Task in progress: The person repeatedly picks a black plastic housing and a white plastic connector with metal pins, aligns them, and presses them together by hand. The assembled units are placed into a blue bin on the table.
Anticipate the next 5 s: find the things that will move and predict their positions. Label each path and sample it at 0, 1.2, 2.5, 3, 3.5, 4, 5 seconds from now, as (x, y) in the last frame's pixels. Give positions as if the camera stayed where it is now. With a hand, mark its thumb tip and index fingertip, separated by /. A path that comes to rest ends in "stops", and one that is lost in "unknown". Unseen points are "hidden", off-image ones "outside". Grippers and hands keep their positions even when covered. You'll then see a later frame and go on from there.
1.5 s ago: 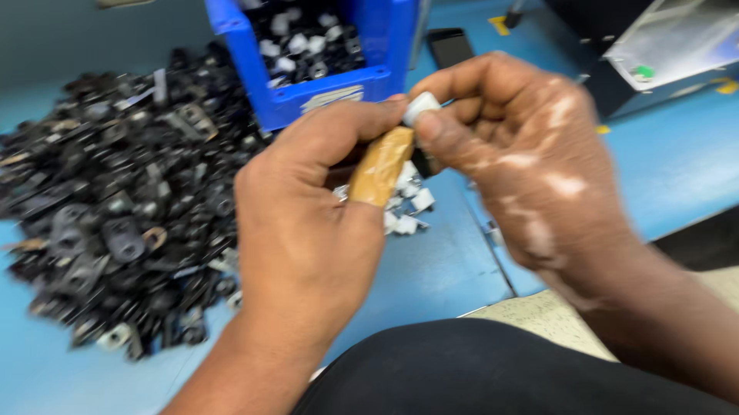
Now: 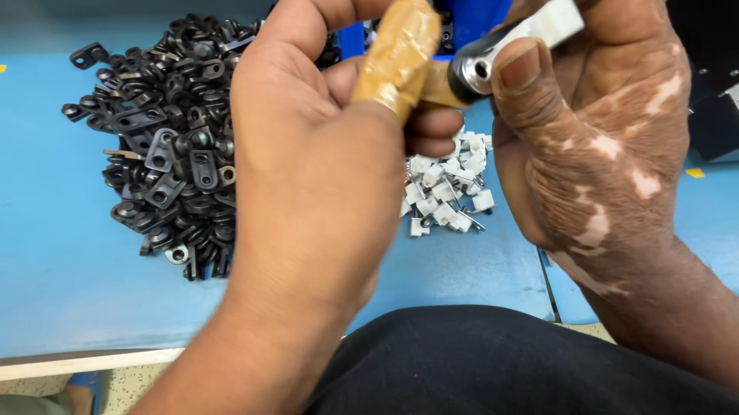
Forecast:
white plastic connector with metal pin: (537, 32) (480, 100) hidden hidden hidden hidden hidden
white plastic connector with metal pin: hidden hidden (566, 117) (557, 126) (465, 117) (479, 190) (466, 143)
black oval housing: hidden hidden hidden hidden (337, 198) (340, 178) (433, 138)
white plastic connector with metal pin: hidden hidden (562, 184) (566, 137) (404, 202) (387, 242) (387, 242)
white plastic connector with metal pin: hidden hidden (572, 244) (528, 242) (469, 239) (462, 260) (462, 260)
left hand: (393, 117)/(397, 44) (442, 69)/(450, 16) (330, 198)/(317, 168) (333, 214)/(346, 178) (332, 206)/(329, 189) (330, 189)/(324, 161) (401, 142)/(427, 148)
right hand: (518, 80)/(516, 49) (446, 144)/(513, 67) (540, 251)/(600, 174) (533, 128)/(541, 118) (448, 136)/(459, 113) (479, 195)/(463, 172) (471, 151)/(469, 116)

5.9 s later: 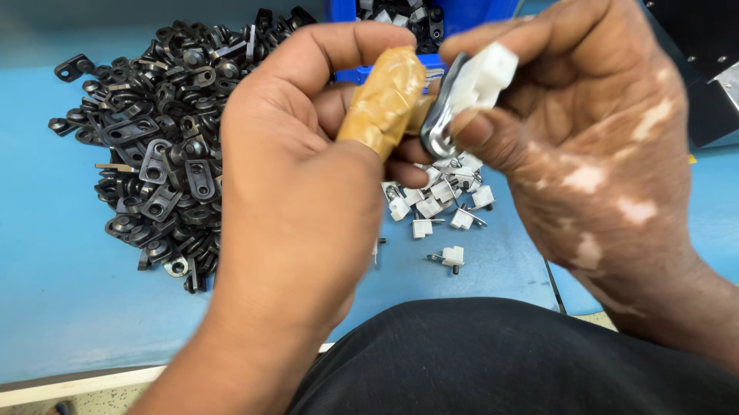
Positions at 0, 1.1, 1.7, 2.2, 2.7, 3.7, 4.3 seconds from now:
white plastic connector with metal pin: (479, 83) (476, 95) (477, 92) (461, 128) hidden hidden hidden
black oval housing: (439, 110) (436, 101) (467, 24) hidden hidden hidden hidden
white plastic connector with metal pin: (376, 246) (376, 246) (376, 246) (376, 246) (376, 246) (449, 99) (447, 110)
black oval housing: hidden hidden hidden hidden hidden (396, 160) (416, 126)
left hand: (414, 74)/(415, 44) (425, 72)/(411, 8) (438, 97)/(419, 21) (432, 141)/(427, 95) (303, 195)/(296, 161) (366, 125)/(383, 110) (379, 126)/(412, 112)
right hand: (459, 128)/(506, 54) (443, 108)/(459, 64) (433, 135)/(478, 50) (407, 184)/(435, 121) (393, 228)/(400, 196) (454, 113)/(446, 65) (449, 124)/(441, 79)

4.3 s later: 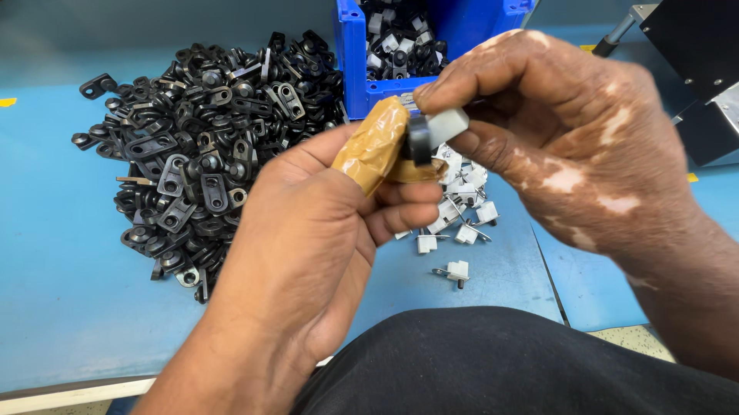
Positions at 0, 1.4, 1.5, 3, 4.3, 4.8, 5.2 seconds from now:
white plastic connector with metal pin: (446, 126) (470, 97) (474, 100) (506, 77) hidden hidden hidden
black oval housing: (419, 141) (437, 146) (436, 137) hidden hidden hidden hidden
white plastic connector with metal pin: (457, 271) (457, 271) (457, 271) (457, 271) (463, 271) (463, 267) (470, 163)
left hand: (385, 140)/(415, 128) (432, 115)/(429, 85) (424, 106)/(424, 69) (434, 110)/(427, 41) (343, 224)/(345, 195) (326, 192)/(326, 166) (362, 186)/(378, 163)
right hand: (449, 138)/(442, 99) (462, 137)/(488, 80) (454, 128)/(491, 76) (479, 94)/(483, 64) (457, 270)/(451, 229) (453, 254)/(459, 237) (474, 168)/(453, 165)

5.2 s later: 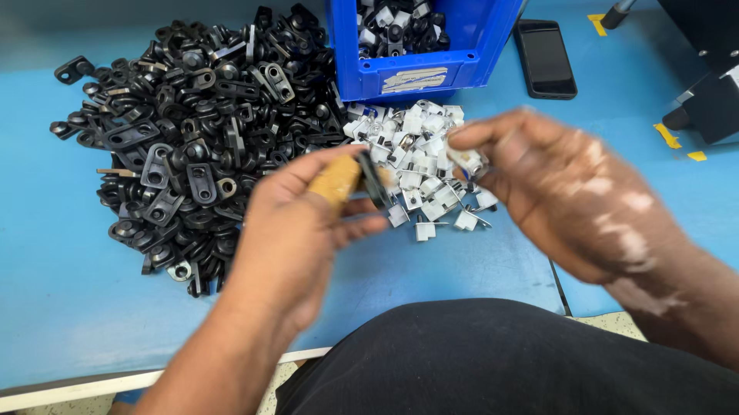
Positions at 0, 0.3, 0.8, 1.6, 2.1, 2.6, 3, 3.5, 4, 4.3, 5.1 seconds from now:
white plastic connector with metal pin: (464, 156) (440, 137) (442, 131) (430, 122) (455, 92) (441, 103) (443, 62) (449, 62) (440, 78) (454, 58) (439, 87)
black oval housing: (372, 179) (411, 168) (398, 143) (408, 163) (431, 149) (417, 157) (423, 115) (410, 81) (404, 96) (454, 132) (405, 151)
left hand: (349, 182)/(366, 157) (376, 161)/(404, 140) (367, 156)/(402, 159) (407, 108)/(413, 83) (412, 122)/(419, 76) (396, 115)/(399, 101) (389, 106)/(391, 55) (425, 114)/(406, 65) (355, 123)/(406, 96) (398, 118)/(406, 80) (407, 66)/(372, 21)
right hand: (468, 161)/(447, 158) (438, 163)/(444, 118) (453, 153)/(450, 117) (432, 159)/(451, 90) (457, 128)/(449, 79) (426, 124)/(435, 44) (441, 101)/(447, 44) (452, 79)/(444, 38) (456, 105)/(465, 41) (473, 91)/(459, 40) (404, 120)/(441, 66)

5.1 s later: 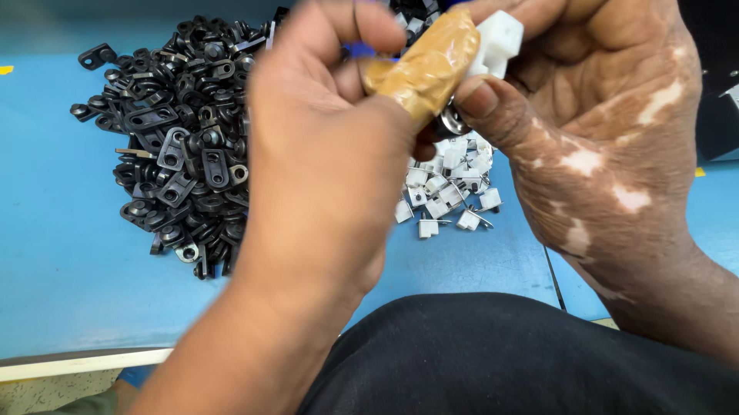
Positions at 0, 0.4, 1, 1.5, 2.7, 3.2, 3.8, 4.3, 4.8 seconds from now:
white plastic connector with metal pin: (494, 46) (531, 33) (525, 14) (469, 59) (440, 113) (468, 99) (448, 126) (460, 205) hidden
black oval housing: (448, 115) (485, 93) (427, 38) (412, 32) (432, 74) (450, 80) (435, 105) (438, 191) hidden
left hand: (458, 32)/outside (431, 100)/(425, 34) (378, 75)/outside (394, 38)/outside (375, 65)/outside (370, 125)/(384, 98) (355, 180)/(413, 129) (414, 240)/(427, 229) (227, 147)/(221, 119)
right hand: (457, 77)/(494, 29) (485, 69)/(497, 28) (452, 38)/(454, 38) (441, 104)/(464, 53) (405, 155)/(500, 24) (453, 162)/(520, 11) (421, 180)/(497, 50) (456, 245)/(440, 162) (491, 100)/(496, 52)

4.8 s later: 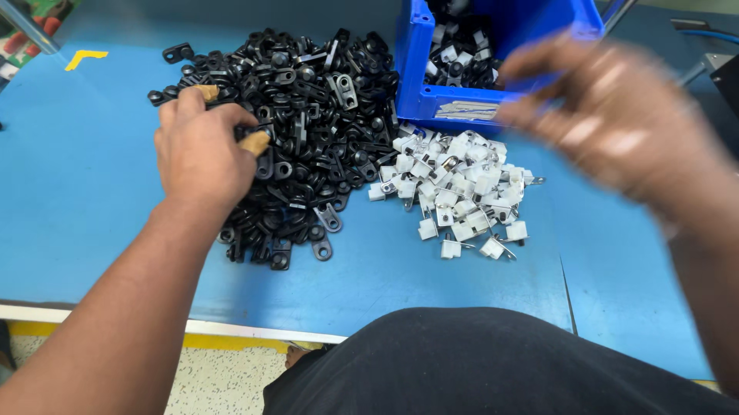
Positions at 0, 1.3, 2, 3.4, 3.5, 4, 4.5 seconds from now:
white plastic connector with metal pin: hidden (378, 159) (395, 130) (382, 139) (382, 132) (362, 158) (330, 191)
black oval housing: hidden (352, 169) (390, 169) (338, 146) (324, 150) (311, 152) (299, 154)
left hand: (251, 140)/(249, 114) (324, 178)/(355, 180) (361, 176)/(360, 116) (317, 167)/(297, 117) (297, 170)/(280, 118) (296, 182)/(276, 134) (288, 189)/(258, 137)
right hand: (491, 120)/(502, 79) (390, 176)/(396, 141) (396, 159)/(404, 118) (347, 164)/(375, 104) (344, 161)/(365, 118) (310, 178)/(327, 140) (319, 225)/(325, 164)

